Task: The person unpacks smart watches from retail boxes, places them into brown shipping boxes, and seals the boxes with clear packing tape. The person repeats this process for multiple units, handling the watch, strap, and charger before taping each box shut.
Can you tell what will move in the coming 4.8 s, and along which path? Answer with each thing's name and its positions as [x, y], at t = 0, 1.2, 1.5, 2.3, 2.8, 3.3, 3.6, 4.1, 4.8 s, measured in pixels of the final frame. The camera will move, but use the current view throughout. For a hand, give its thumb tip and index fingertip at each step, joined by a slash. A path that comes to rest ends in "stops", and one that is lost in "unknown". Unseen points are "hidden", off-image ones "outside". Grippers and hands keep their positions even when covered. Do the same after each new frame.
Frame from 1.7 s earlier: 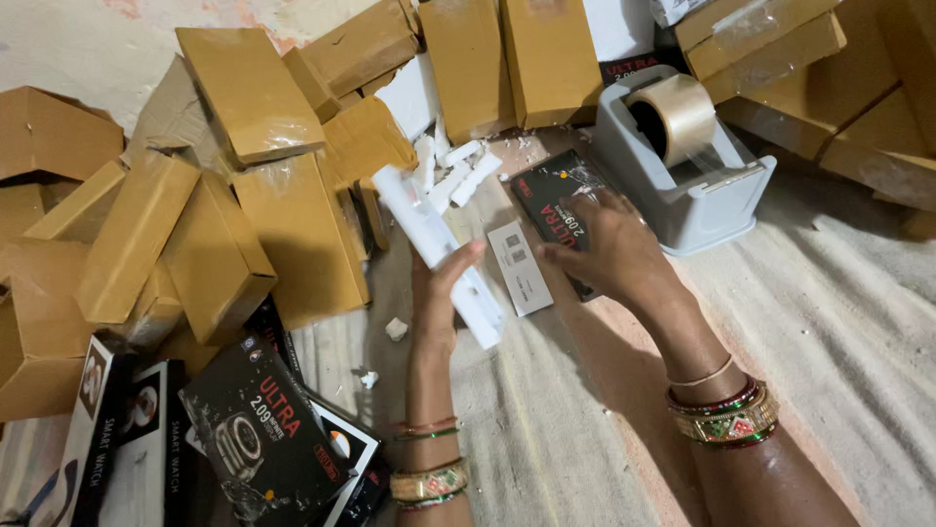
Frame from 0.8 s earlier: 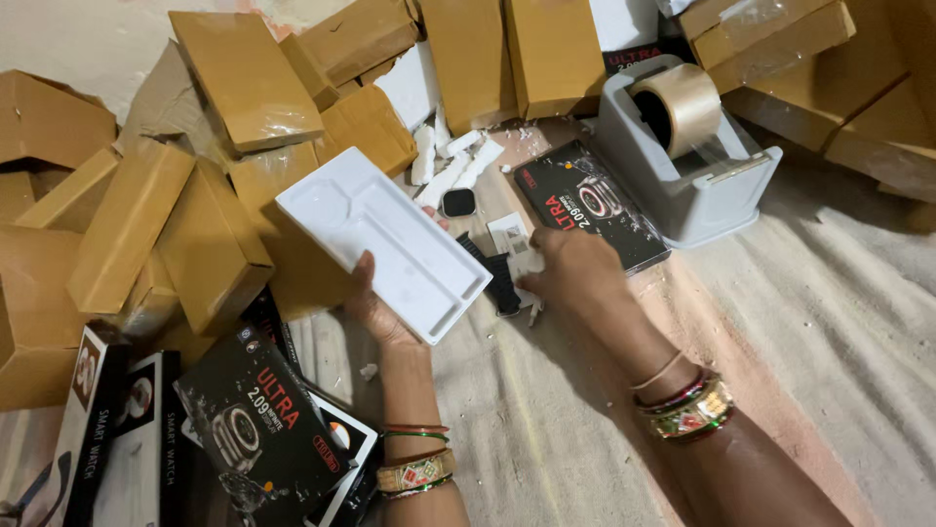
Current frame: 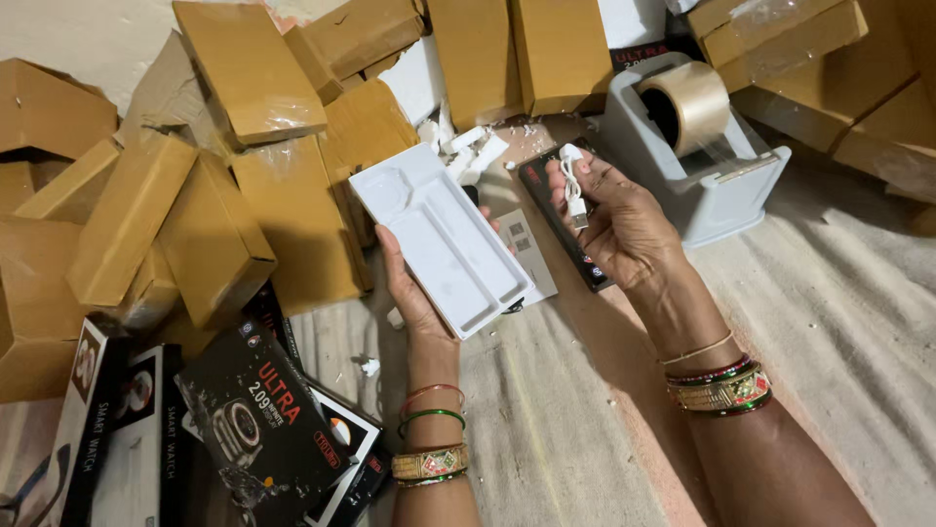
white plastic watch tray: [440, 239] [393, 245] [397, 245] [452, 242] [449, 243] [437, 244] [388, 252] [402, 247] [395, 248]
white charging cable: [573, 184] [410, 278] [413, 277] [467, 281] [465, 281] [449, 281] [408, 279] stops
black watch strap: hidden [496, 278] [516, 247] [481, 212] [461, 210] [473, 239] [413, 237] [429, 236] [421, 239]
white paper leaflet: [526, 253] [526, 253] [502, 239] [494, 237] [460, 192] [505, 246] [512, 260] [517, 247] [575, 337]
left hand: [374, 235]/[448, 195] [327, 252]/[370, 198] [336, 247]/[385, 198] [399, 229]/[439, 199] [395, 230]/[438, 199] [379, 235]/[424, 198] [325, 262]/[375, 203] [332, 249]/[386, 198] [337, 251]/[388, 204]
right hand: [582, 165]/[568, 158] [496, 269]/[517, 251] [510, 272]/[527, 238] [501, 230]/[504, 194] [487, 246]/[486, 217] [517, 207]/[513, 192] [517, 245]/[525, 222] [539, 233]/[544, 216] [466, 239]/[452, 204]

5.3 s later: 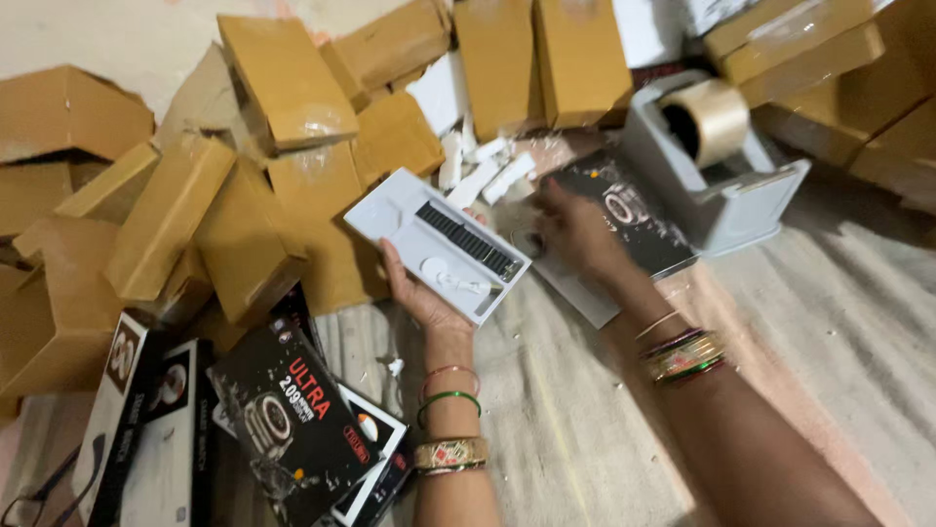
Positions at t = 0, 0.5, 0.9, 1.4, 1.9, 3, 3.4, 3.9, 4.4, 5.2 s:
white plastic watch tray: [437, 246] [481, 266] [547, 304] [554, 295] [558, 295] [553, 297] [586, 309] [583, 309] [478, 298] [557, 304]
white charging cable: [452, 278] [487, 301] [542, 342] [548, 333] [553, 334] [548, 333] [569, 351] [567, 352] [482, 326] [551, 344]
black watch strap: [467, 242] [511, 263] [577, 308] [582, 302] [585, 302] [582, 305] [609, 326] [618, 362] [511, 293] [606, 345]
smart watch body: [532, 242] [585, 242] [677, 269] [671, 273] [725, 283] [635, 254] [634, 236] [565, 247] [423, 259] [504, 235]
white paper leaflet: [582, 290] [582, 290] [582, 290] [582, 290] [582, 290] [582, 290] [582, 290] [585, 325] [587, 360] [544, 273]
left hand: [381, 244]/[417, 202] [418, 255]/[481, 216] [486, 273]/[553, 250] [499, 261]/[550, 244] [504, 261]/[541, 240] [498, 262]/[556, 245] [525, 264]/[578, 258] [520, 262]/[569, 256] [402, 283]/[462, 241] [486, 269]/[543, 252]
right hand: [536, 223]/[533, 209] [599, 224]/[581, 214] [705, 205]/[655, 226] [708, 208]/[638, 245] [775, 205]/[661, 177] [648, 251]/[642, 228] [632, 242]/[657, 211] [565, 276]/[563, 256] [597, 358]/[583, 315] [604, 268]/[598, 254]

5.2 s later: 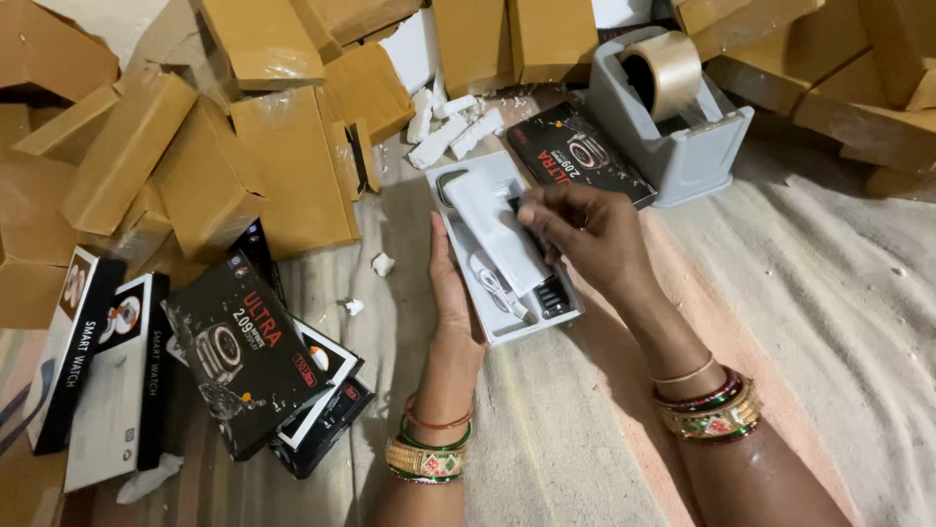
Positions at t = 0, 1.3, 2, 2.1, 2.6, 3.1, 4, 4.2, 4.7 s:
white plastic watch tray: [503, 252] [439, 276] [431, 257] hidden hidden hidden hidden hidden hidden
black ULTRA watch box (lid): [578, 158] [451, 225] [468, 222] [460, 228] [471, 246] [494, 233] [551, 192] [559, 188] [568, 162]
brown shipping box with end flap: [295, 171] [295, 171] [295, 171] [295, 171] [295, 171] [295, 171] [295, 171] [295, 171] [363, 148]
brown shipping box with taped end: [260, 38] [260, 38] [260, 38] [260, 38] [260, 38] [260, 38] [260, 38] [260, 38] [321, 24]
left hand: [433, 216]/[491, 202] [390, 234]/[428, 198] [388, 232]/[422, 195] [386, 229]/[427, 191] [410, 219]/[443, 202] [468, 219]/[470, 210] [404, 223]/[327, 224] [371, 211]/[285, 219] [416, 210]/[305, 195]
right hand: [544, 212]/[540, 201] [483, 308]/[501, 225] [489, 299]/[510, 229] [485, 308]/[502, 231] [506, 331]/[499, 242] [538, 235]/[540, 211] [595, 193]/[598, 176] [597, 185]/[601, 169] [613, 167]/[618, 149]

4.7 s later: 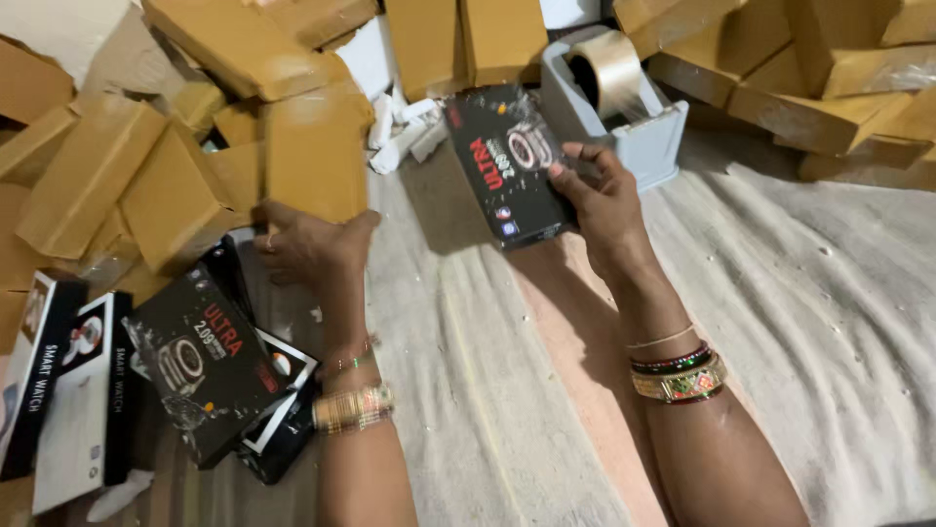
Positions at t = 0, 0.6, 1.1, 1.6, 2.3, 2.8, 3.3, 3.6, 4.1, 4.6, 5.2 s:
black ULTRA watch box (lid): [510, 164] [555, 131] [566, 87] [554, 96] [548, 108] [587, 91] [600, 89] [630, 98] [589, 93] [540, 109] [593, 177]
brown shipping box with end flap: [316, 158] [368, 245] [326, 168] [451, 228] [393, 287] [378, 156] [431, 182] [434, 194] [438, 196] [430, 205] [418, 218]
brown shipping box with taped end: [241, 44] [325, 88] stops
left hand: [375, 216]/[262, 206] [446, 256]/[418, 164] [396, 195]/[353, 143] [541, 250]/[501, 213] [472, 220]/[438, 226] [341, 142]/[310, 115] [422, 134]/[419, 139] [472, 160]/[468, 123] [505, 156]/[496, 136] [387, 162]/[400, 106] [424, 164]/[430, 142]
right hand: [557, 167]/[563, 149] [584, 145]/[605, 127] [617, 127]/[617, 110] [654, 110]/[629, 96] [642, 121]/[627, 112] [694, 105]/[669, 85] [735, 100]/[686, 70] [691, 114]/[606, 104] [680, 107]/[604, 94] [626, 126]/[625, 101] [638, 182]/[686, 141]

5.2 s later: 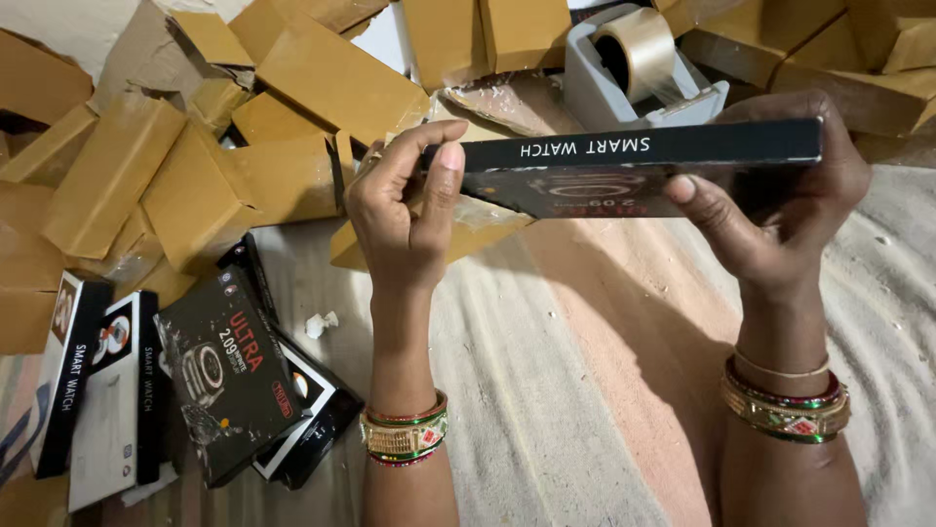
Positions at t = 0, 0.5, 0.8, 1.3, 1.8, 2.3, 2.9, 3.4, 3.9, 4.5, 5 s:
black ULTRA watch box (lid): [629, 168] [631, 179] [542, 178] [415, 167] [498, 135] [528, 157] hidden hidden hidden hidden hidden
brown shipping box with end flap: [446, 220] [451, 223] [463, 227] [406, 209] [493, 183] [517, 193] [482, 200] [469, 200] [472, 201] [478, 194] [480, 195]
strip of clear packing tape: hidden hidden hidden hidden hidden hidden hidden hidden [684, 94] [693, 93] [690, 114]
left hand: [446, 158]/[452, 134] [437, 178]/[456, 135] [451, 176]/[478, 149] [329, 156]/[340, 113] [392, 134]/[367, 93] [462, 147]/[448, 99] [441, 189]/[434, 132] [449, 150]/[427, 171] [447, 158]/[424, 167] [447, 153]/[426, 159] [447, 151]/[426, 157]
right hand: [680, 174]/[734, 127] [686, 191]/[732, 151] [526, 216]/[553, 120] [451, 229]/[505, 112] [536, 178]/[625, 80] [610, 117]/[584, 65] [547, 156]/[527, 141] [600, 124]/[634, 55] [670, 86]/[700, 91] [744, 71]/[734, 73] [693, 121]/[695, 134]

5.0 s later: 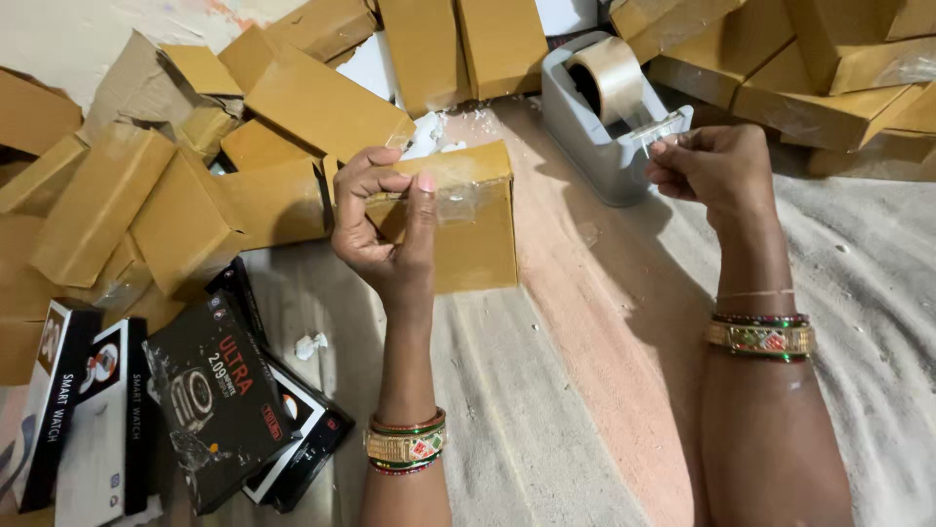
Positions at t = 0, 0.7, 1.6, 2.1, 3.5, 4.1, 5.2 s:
brown shipping box with end flap: [456, 220] [469, 213] [478, 210] [474, 229] [468, 245] [466, 234] [480, 246]
strip of clear packing tape: [655, 135] [466, 178] [481, 183] [469, 187] hidden hidden hidden
left hand: [424, 180]/[403, 187] [420, 168]/[441, 168] [455, 170]/[433, 165] [469, 194]/[425, 168] [378, 206]/[383, 226] [309, 229]/[346, 220] [335, 232]/[360, 229]
right hand: [659, 141]/[661, 153] [567, 157]/[563, 153] [516, 196]/[590, 133] [498, 203]/[495, 161] [435, 254]/[460, 191] [545, 137]/[522, 166] [514, 192]/[520, 185]

